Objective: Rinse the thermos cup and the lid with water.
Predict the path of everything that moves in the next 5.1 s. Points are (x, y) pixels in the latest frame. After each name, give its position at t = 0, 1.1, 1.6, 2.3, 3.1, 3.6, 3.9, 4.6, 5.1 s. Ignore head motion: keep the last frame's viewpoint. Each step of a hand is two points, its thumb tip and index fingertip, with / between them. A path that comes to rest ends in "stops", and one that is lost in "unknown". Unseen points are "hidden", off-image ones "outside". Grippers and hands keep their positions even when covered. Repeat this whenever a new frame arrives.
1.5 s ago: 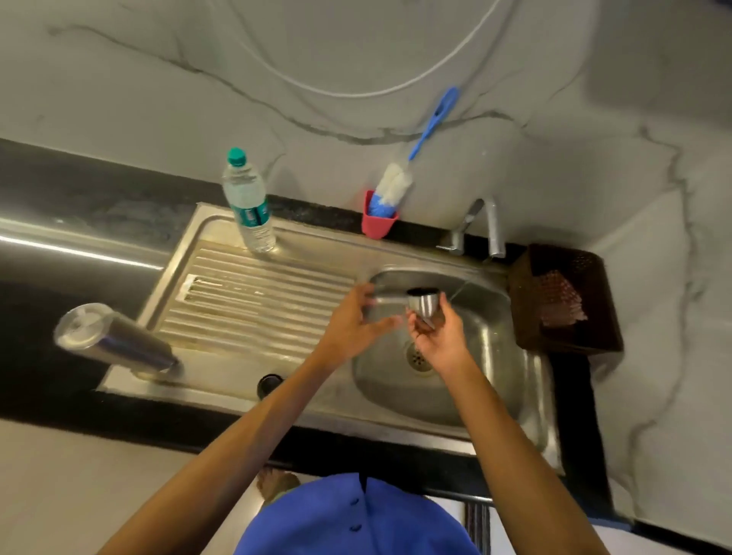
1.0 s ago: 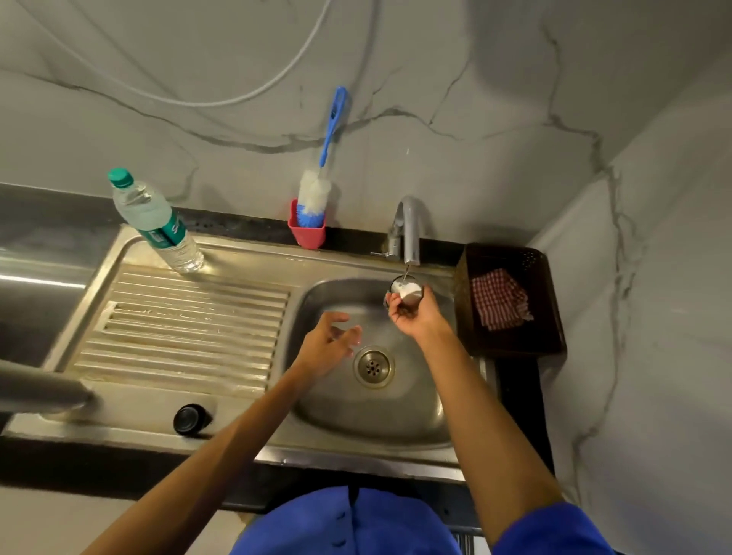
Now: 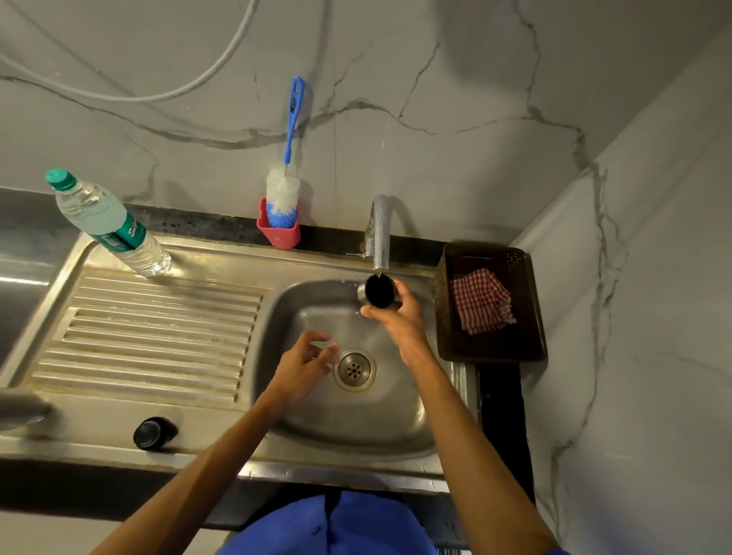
small steel thermos lid cup: (379, 291) (369, 274) (380, 297) (358, 288) (378, 291) (373, 288) (367, 285) (379, 291) (378, 275)
left hand: (333, 345)/(329, 339) (320, 345)/(316, 341) (315, 346)/(310, 343) (308, 348)/(305, 343) (319, 351)/(316, 347) (318, 356)/(317, 354) (313, 354)/(313, 354) (298, 342)/(305, 347) (299, 344)/(305, 350)
right hand: (362, 311)/(380, 281) (361, 295)/(374, 259) (388, 281)/(380, 302) (370, 301)/(348, 273) (381, 281)/(378, 291) (358, 301)/(380, 282) (350, 292)/(371, 278) (361, 294)/(382, 291) (360, 287)/(384, 274)

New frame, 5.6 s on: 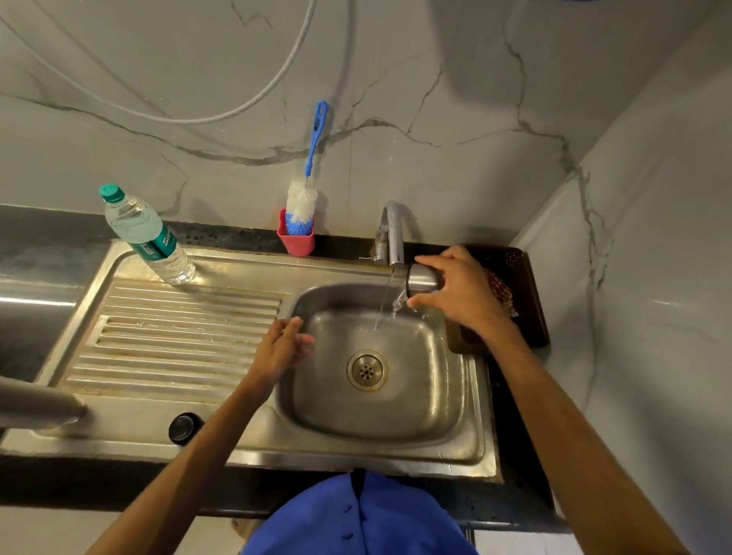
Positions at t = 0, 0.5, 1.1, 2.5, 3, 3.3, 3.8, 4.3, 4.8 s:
small steel thermos lid cup: (423, 279) (408, 360) (325, 351) (133, 416) stops
left hand: (297, 321)/(301, 329) (285, 339)/(288, 345) (161, 404)/(171, 397) (308, 340)/(310, 343) (373, 266)/(372, 268) (375, 268)/(381, 257) (372, 288)/(371, 262) (311, 338)/(320, 327) (148, 404)/(157, 394)
right hand: (408, 302)/(419, 256) (396, 388)/(406, 361) (311, 374)/(319, 337) (400, 350)/(403, 341) (423, 334)/(424, 328) (416, 336)/(417, 331) (432, 327)/(422, 321) (366, 344)/(358, 337) (244, 367)/(239, 365)

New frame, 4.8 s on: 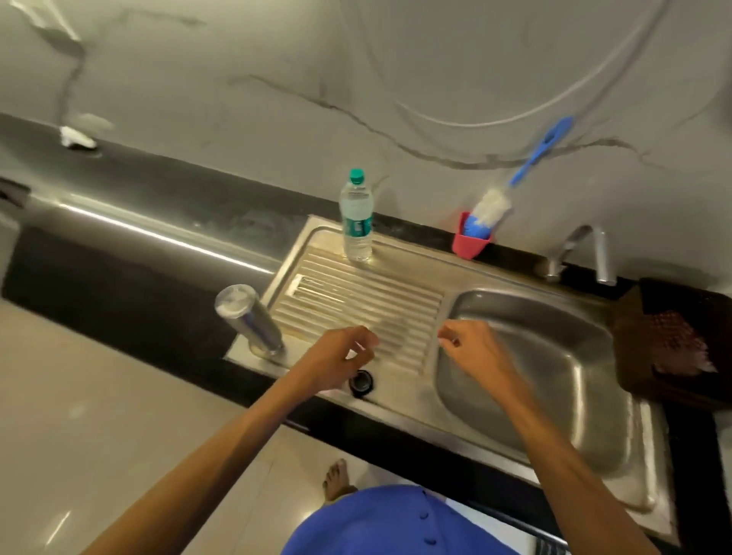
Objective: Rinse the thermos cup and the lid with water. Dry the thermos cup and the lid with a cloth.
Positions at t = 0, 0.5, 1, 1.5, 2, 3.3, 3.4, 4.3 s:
tall steel thermos: (249, 319) (249, 319) (315, 281) (490, 297) (567, 293) (551, 305) (554, 306) (540, 303)
red and white checked cloth: (679, 344) (679, 344) (679, 344) (679, 344) (679, 344) (678, 345) (689, 342) (689, 301)
left hand: (370, 351)/(375, 345) (242, 353)/(219, 319) (315, 292)/(305, 254) (522, 307)/(505, 268) (622, 302)/(595, 263) (607, 313)/(578, 270) (610, 313)/(578, 270) (588, 271)/(550, 252)
right hand: (444, 344)/(438, 341) (300, 328)/(299, 322) (406, 332)/(405, 329) (574, 376)/(570, 374) (712, 328)/(701, 330) (662, 327)/(672, 331) (675, 315)/(680, 329) (696, 305)/(691, 286)

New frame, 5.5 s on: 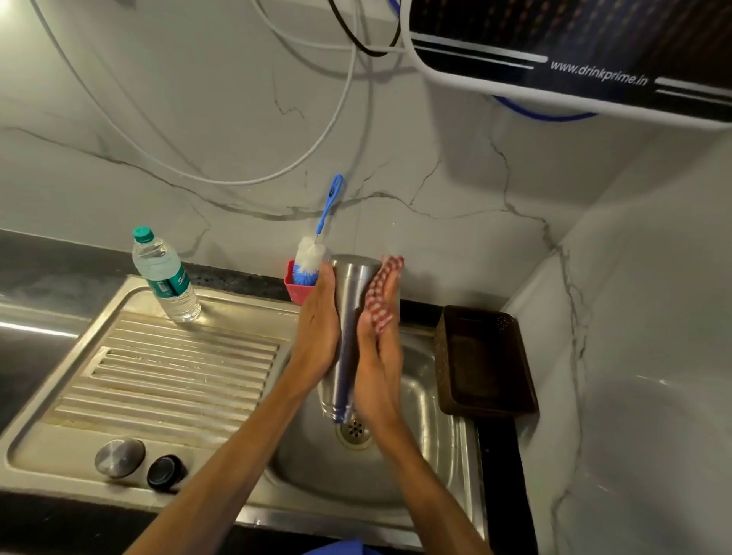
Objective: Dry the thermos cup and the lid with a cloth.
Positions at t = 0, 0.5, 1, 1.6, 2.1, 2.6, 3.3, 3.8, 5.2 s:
tall steel thermos: (348, 334) (318, 284) (346, 341) (320, 291) (352, 360) (321, 313) (344, 338) (328, 306) (353, 347)
red and white checked cloth: (383, 295) (340, 381) (410, 306) (357, 385) (396, 289) (358, 387) (366, 309) (405, 385) (387, 289)
left hand: (326, 267)/(354, 289) (293, 205)/(326, 238) (333, 265)/(358, 300) (289, 219)/(335, 251) (346, 291)/(367, 301) (306, 244)/(329, 269) (335, 265)/(354, 283) (346, 268)/(336, 261) (332, 273)/(365, 297)
right hand: (351, 316)/(373, 292) (337, 394)/(346, 351) (411, 288)/(408, 275) (364, 386)/(360, 349) (388, 294)/(401, 266) (365, 394)/(359, 361) (358, 331)/(373, 294) (424, 361)/(413, 344) (384, 302)/(391, 266)

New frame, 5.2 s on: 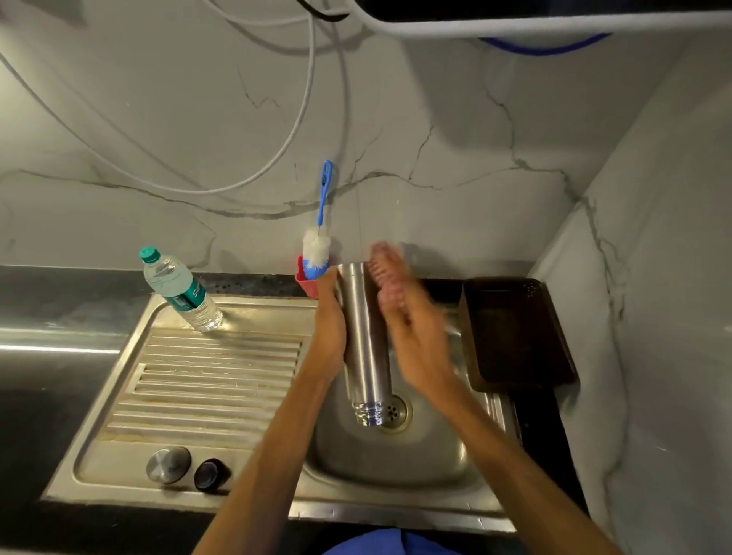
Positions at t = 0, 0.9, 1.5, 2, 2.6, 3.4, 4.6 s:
tall steel thermos: (364, 341) (345, 311) (381, 319) (382, 310) (381, 319) (380, 321) (340, 287)
red and white checked cloth: (387, 278) (447, 325) (414, 298) (409, 244) (408, 271) (426, 249) (341, 274)
left hand: (330, 268)/(370, 287) (336, 257)/(329, 255) (397, 299)/(359, 263) (382, 251)/(388, 250) (412, 319)/(385, 257) (414, 331)/(377, 265) (325, 248)/(347, 245)
right hand: (385, 292)/(388, 253) (473, 307)/(464, 282) (401, 299)/(403, 274) (395, 258)/(420, 207) (391, 292)/(388, 241) (426, 210)/(439, 164) (348, 298)/(339, 253)

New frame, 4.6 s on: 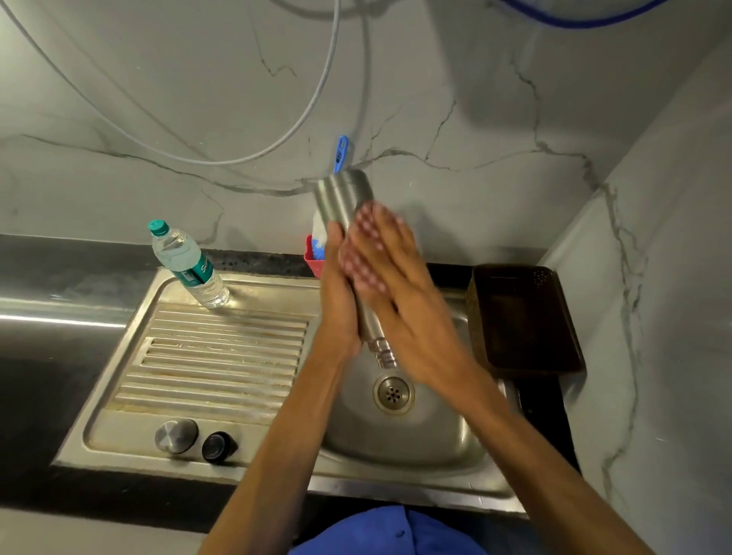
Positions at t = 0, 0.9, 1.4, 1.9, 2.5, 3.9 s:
tall steel thermos: (358, 266) (398, 319) (368, 269) (365, 273) (378, 296) (365, 261)
red and white checked cloth: (361, 252) (414, 268) (385, 322) (402, 305) (401, 297) (387, 344)
left hand: (346, 224)/(365, 223) (386, 274)/(414, 274) (340, 229)/(367, 250) (358, 236)/(375, 246) (363, 256)/(394, 264) (346, 242)/(335, 223)
right hand: (368, 277)/(361, 229) (411, 283)/(421, 238) (391, 348)/(389, 297) (402, 338)/(403, 285) (408, 327)/(403, 276) (385, 379)/(379, 324)

